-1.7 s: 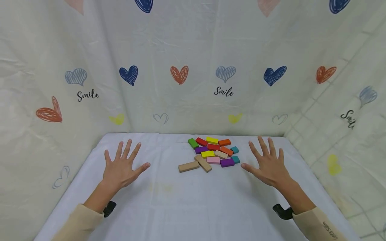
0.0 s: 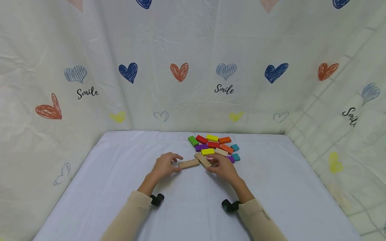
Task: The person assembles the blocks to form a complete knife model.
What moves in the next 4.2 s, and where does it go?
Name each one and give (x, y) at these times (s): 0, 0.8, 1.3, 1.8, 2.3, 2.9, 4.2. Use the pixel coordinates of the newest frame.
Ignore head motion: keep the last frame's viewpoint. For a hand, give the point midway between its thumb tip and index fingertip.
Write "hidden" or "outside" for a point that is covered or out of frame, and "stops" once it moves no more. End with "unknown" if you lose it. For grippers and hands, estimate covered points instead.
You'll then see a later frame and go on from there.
long wooden block: (189, 164) (185, 165) (177, 166) (175, 166) stops
long wooden block: (203, 161) (204, 161) (203, 167) (201, 166) (199, 165) (197, 165) (194, 165)
left hand: (187, 165) (183, 166) (176, 167) (173, 166) stops

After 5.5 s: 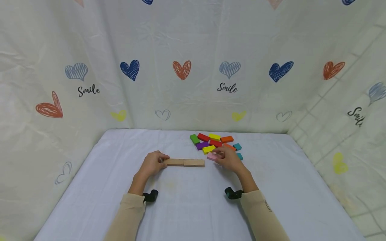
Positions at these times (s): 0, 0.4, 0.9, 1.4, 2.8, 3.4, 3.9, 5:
pink block: (213, 157) (214, 158) (215, 166) (212, 163) stops
right hand: (219, 157) (221, 158) (222, 166) (219, 164) (235, 158) (235, 162) (232, 163) (237, 152)

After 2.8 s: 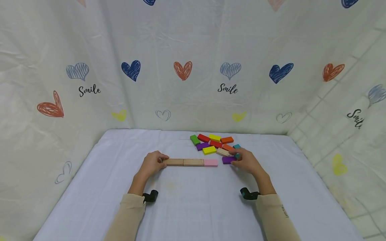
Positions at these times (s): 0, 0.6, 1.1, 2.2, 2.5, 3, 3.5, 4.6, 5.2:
orange block: (229, 148) (229, 148) (229, 148) (229, 148) (229, 148) (229, 148) (239, 148) (240, 166) (238, 163)
right hand: (235, 159) (235, 163) (232, 163) (237, 153) (237, 150) (235, 149) (245, 149) (247, 166) (245, 164)

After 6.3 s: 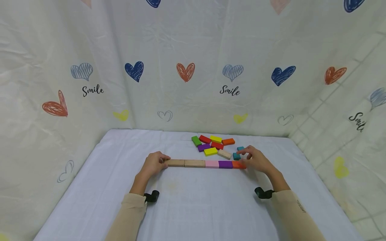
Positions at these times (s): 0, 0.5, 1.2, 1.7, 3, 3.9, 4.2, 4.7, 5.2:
short pale wooden block: (224, 154) (224, 154) (227, 151) (219, 162) (201, 172) (199, 170) stops
right hand: (243, 158) (232, 154) (232, 152) (226, 163) (209, 173) (206, 171) (206, 171) (212, 159) (217, 151)

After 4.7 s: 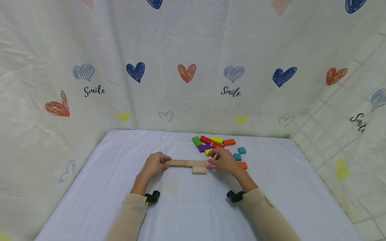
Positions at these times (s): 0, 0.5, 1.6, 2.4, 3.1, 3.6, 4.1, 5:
yellow block: (209, 153) (209, 153) (213, 153) (219, 163) (215, 172) stops
right hand: (213, 160) (218, 152) (219, 155) (225, 164) (222, 173) (222, 172) (222, 172) (222, 167)

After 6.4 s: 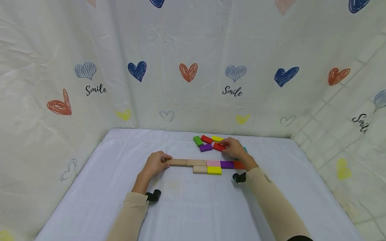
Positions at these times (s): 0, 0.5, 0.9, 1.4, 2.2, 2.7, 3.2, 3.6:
red block: (220, 147) (222, 149) (228, 158) (233, 169) (229, 172) stops
right hand: (225, 148) (229, 150) (234, 159) (238, 171) (237, 173) (240, 173) (240, 173) (241, 169)

